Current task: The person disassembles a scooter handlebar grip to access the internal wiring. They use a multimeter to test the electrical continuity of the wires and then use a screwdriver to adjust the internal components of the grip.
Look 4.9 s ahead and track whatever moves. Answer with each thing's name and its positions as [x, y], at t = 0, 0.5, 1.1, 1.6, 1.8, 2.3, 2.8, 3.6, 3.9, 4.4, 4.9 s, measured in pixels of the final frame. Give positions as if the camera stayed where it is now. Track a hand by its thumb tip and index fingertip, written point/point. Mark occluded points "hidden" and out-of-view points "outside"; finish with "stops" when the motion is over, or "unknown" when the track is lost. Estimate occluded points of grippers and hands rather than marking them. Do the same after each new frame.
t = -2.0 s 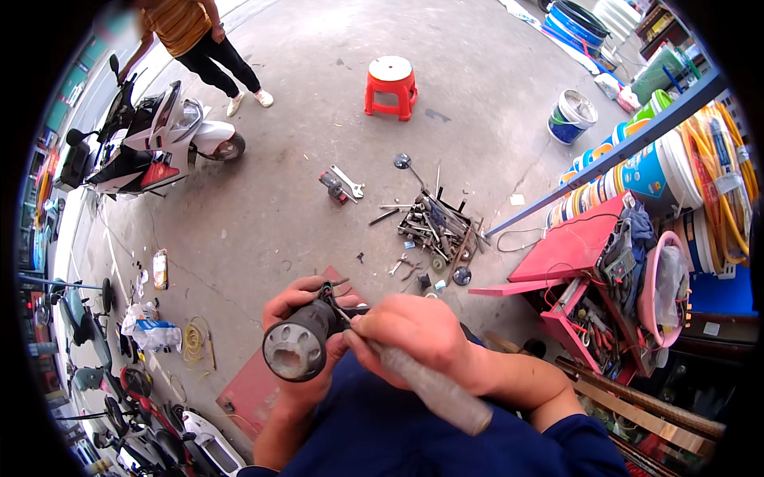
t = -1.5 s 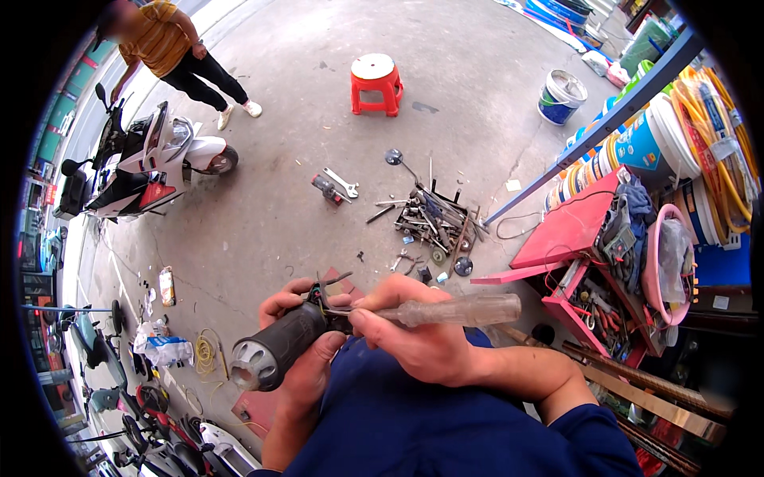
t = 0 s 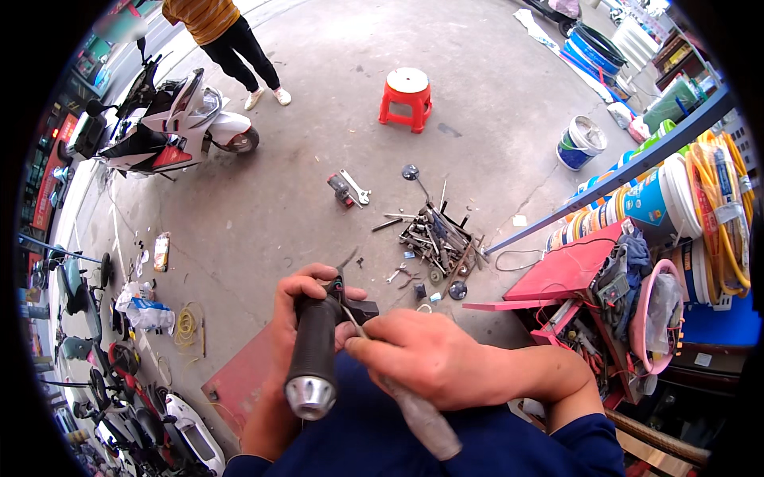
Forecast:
black scooter handlebar grip with silver cap and wires: [315, 348] [306, 354] [309, 311] [360, 345] [282, 298] [288, 343] [305, 321] [293, 303] [334, 304] [285, 292] [324, 323]
screwdriver with translucent handle: [402, 394] [431, 364] [421, 378] [492, 282] [490, 268] [446, 313] [384, 331] hidden hidden [372, 278] [374, 296]
left hand: [363, 334]/[320, 292] [360, 328]/[310, 287] [355, 324]/[332, 276] [391, 363]/[374, 314] [333, 336]/[318, 279] [337, 351]/[318, 305] [343, 345]/[339, 297] [332, 318]/[317, 278] [341, 308]/[323, 272] [338, 309]/[319, 266] [354, 309]/[320, 275]
right hand: [382, 360]/[356, 345] [384, 343]/[358, 337] [394, 354]/[360, 346] [414, 243]/[399, 249] [439, 273]/[393, 230] [450, 326]/[421, 299] [457, 333]/[445, 320] [427, 322]/[399, 299] [413, 315]/[379, 282] [425, 309]/[381, 279] [425, 322]/[386, 290]

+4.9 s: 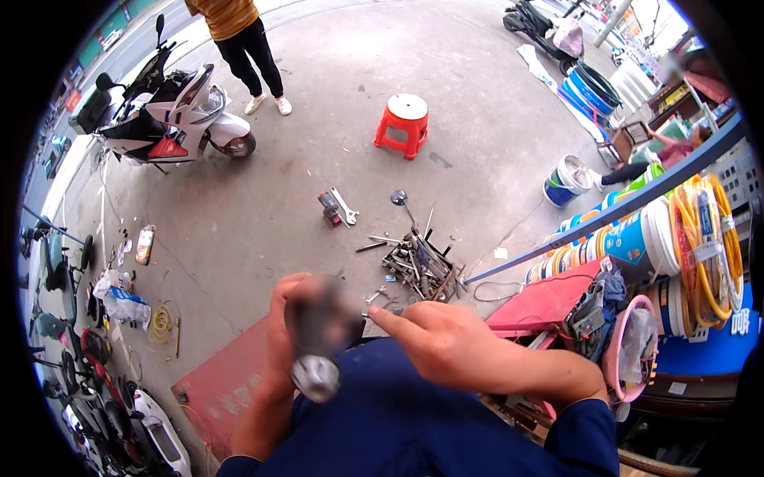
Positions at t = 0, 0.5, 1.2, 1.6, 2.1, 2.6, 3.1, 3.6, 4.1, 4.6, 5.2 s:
black scooter handlebar grip with silver cap and wires: [318, 337] [318, 358] [318, 346] [308, 344] [301, 329] [267, 316] [325, 364] [337, 357] [342, 351] [339, 347] [326, 358]
screwdriver with translucent handle: [368, 315] [358, 319] [345, 305] [341, 307] [362, 310] [371, 316] [363, 308] [376, 319] [352, 307] [347, 304] [366, 312]
left hand: [346, 326]/[317, 292] [341, 327]/[307, 304] [338, 321]/[306, 298] [333, 323]/[300, 295] [346, 325]/[315, 288] [335, 326]/[299, 286] [350, 329]/[305, 306] [347, 322]/[311, 307] [343, 320]/[315, 304] [341, 319]/[313, 299] [347, 326]/[307, 301]
right hand: [413, 341]/[381, 310] [410, 348]/[374, 313] [398, 334]/[365, 299] [379, 325]/[351, 302] [406, 326]/[370, 306] [416, 340]/[384, 311] [419, 343]/[380, 306] [400, 348]/[375, 311] [400, 342]/[383, 316] [393, 339]/[377, 312] [395, 345]/[373, 310]

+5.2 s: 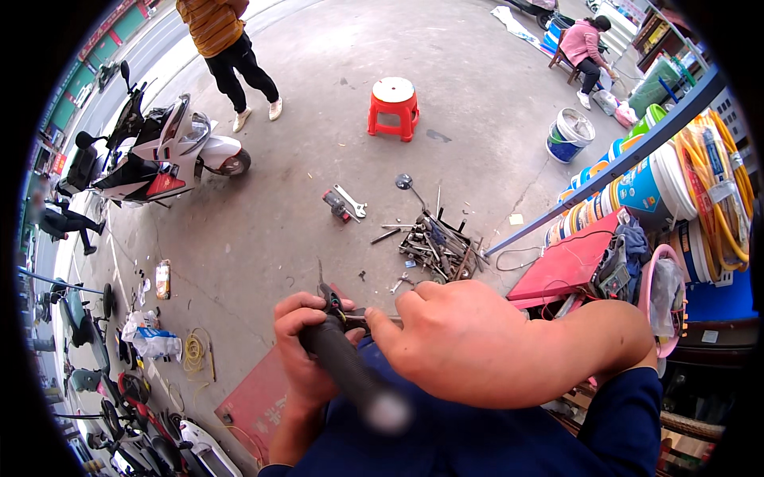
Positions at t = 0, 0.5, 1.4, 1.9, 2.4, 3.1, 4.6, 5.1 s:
black scooter handlebar grip with silver cap and wires: [349, 367] [358, 366] [313, 381] [289, 356] [374, 383] [371, 357] [396, 347] [394, 377]
screwdriver with translucent handle: [380, 318] [361, 320] [353, 330] [377, 328] [380, 340] hidden hidden hidden
left hand: [366, 331]/[320, 315] [364, 331]/[328, 318] [355, 348]/[300, 325] [351, 355]/[313, 316] [399, 360]/[382, 313] [421, 357]/[400, 321] [417, 341]/[391, 313] [390, 336]/[369, 323]
right hand: [415, 347]/[387, 314] [415, 350]/[408, 326] [410, 347]/[364, 323] [409, 334]/[377, 326] [391, 341]/[401, 337] [411, 343]/[425, 340] [423, 343]/[425, 337] [431, 312]/[432, 299]

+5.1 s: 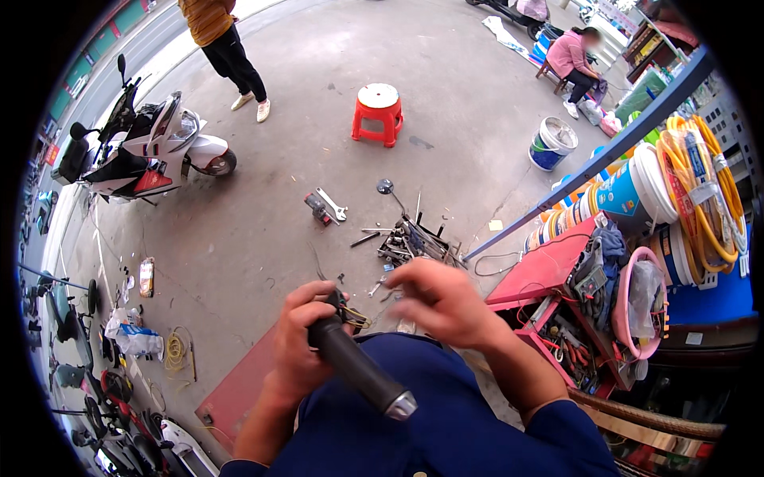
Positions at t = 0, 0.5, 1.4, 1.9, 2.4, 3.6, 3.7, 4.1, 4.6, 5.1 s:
black scooter handlebar grip with silver cap and wires: [356, 364] [379, 397] [388, 395] [352, 366] [338, 324] [430, 329] [433, 335] [432, 340] [413, 323] [472, 370]
screwdriver with translucent handle: hidden [365, 347] [383, 343] hidden hidden hidden hidden hidden hidden hidden
left hand: [353, 325]/[331, 309] [358, 363]/[360, 311] [353, 331]/[354, 304] [339, 317]/[341, 303] [361, 295]/[377, 293] [453, 278]/[459, 270] [455, 279]/[461, 271] [459, 278]/[463, 277] [433, 271]/[437, 272] [490, 309]/[488, 314]
right hand: [392, 301]/[393, 289] [368, 359]/[375, 346] [377, 355]/[390, 351] [406, 341]/[411, 340] [434, 263]/[435, 239] [467, 357]/[462, 329] [467, 359]/[461, 331] [465, 364]/[460, 337] [469, 345]/[462, 313] [509, 300]/[505, 293]

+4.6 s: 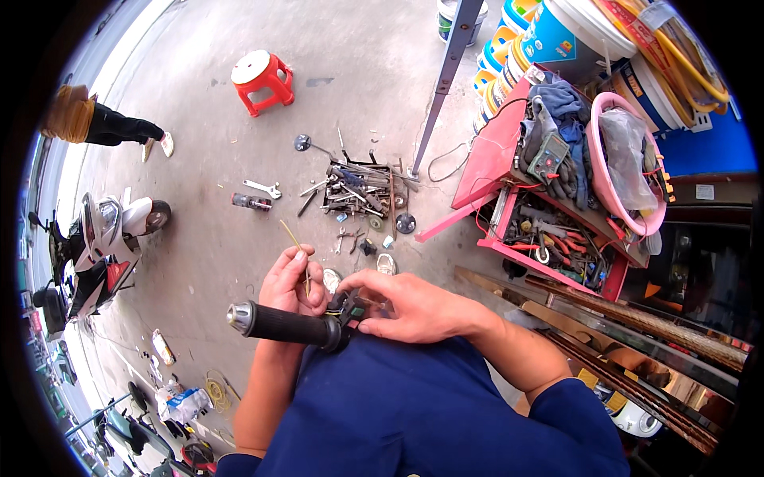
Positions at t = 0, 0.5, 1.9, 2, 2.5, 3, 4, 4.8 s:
black scooter handlebar grip with silver cap and wires: [292, 327] [338, 386] [315, 396] [313, 395] [315, 364] [348, 326] [357, 323] [316, 386]
red-handled pliers: [566, 241] [566, 241] [566, 241] [566, 241] [566, 241] [566, 241] [588, 229] [363, 254]
left hand: [300, 251]/[310, 247] [355, 287]/[362, 290] [271, 317]/[283, 309] [270, 318]/[282, 310] [294, 280]/[306, 276] [312, 270]/[325, 265] [337, 267]/[345, 265] [307, 284]/[322, 283]
right hand: [366, 327]/[344, 290] [362, 276]/[363, 260] [389, 248]/[389, 251] [385, 235]/[387, 238] [470, 259]/[471, 261] [559, 239]/[556, 245] [574, 248]/[571, 240] [417, 300]/[388, 283]

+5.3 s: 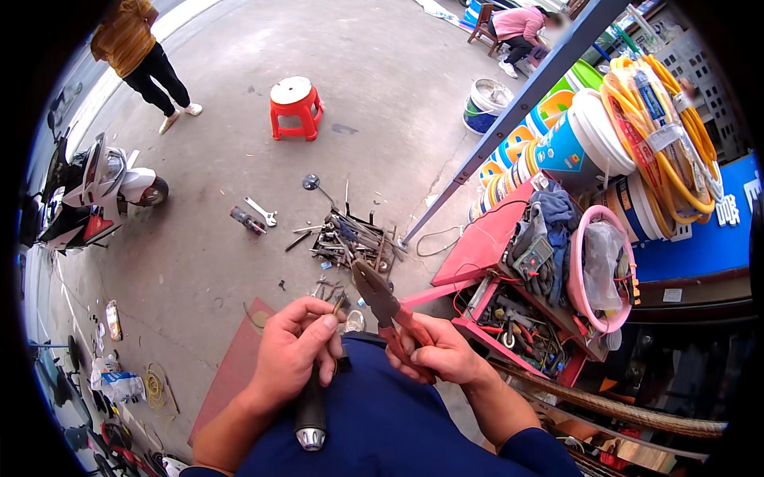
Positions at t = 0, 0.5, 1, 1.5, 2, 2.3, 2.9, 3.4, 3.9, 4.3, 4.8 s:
black scooter handlebar grip with silver cap and wires: [312, 408] [310, 413] [308, 415] [314, 415] [316, 425] [308, 408] [310, 404] [310, 405] [303, 370] [303, 382] [387, 400]
red-handled pliers: [392, 316] [379, 322] [372, 330] [354, 336] [360, 307] [431, 275] [514, 326] stops
left hand: [330, 317]/[339, 322] [330, 318]/[337, 320] [333, 326]/[343, 319] [350, 333]/[341, 327] [332, 339]/[301, 365] [324, 330]/[307, 345] [316, 323]/[331, 324] [307, 308]/[311, 297] [274, 291]/[303, 278] [279, 299]/[309, 288] [322, 387]/[321, 323]
right hand: [418, 359]/[387, 341] [412, 360]/[383, 336] [414, 358]/[386, 330] [383, 365]/[372, 352] [383, 349]/[381, 334] [433, 318]/[424, 303] [518, 331]/[515, 329] [344, 362]/[332, 329] [344, 358]/[335, 336] [343, 369]/[335, 343] [354, 363]/[333, 341]

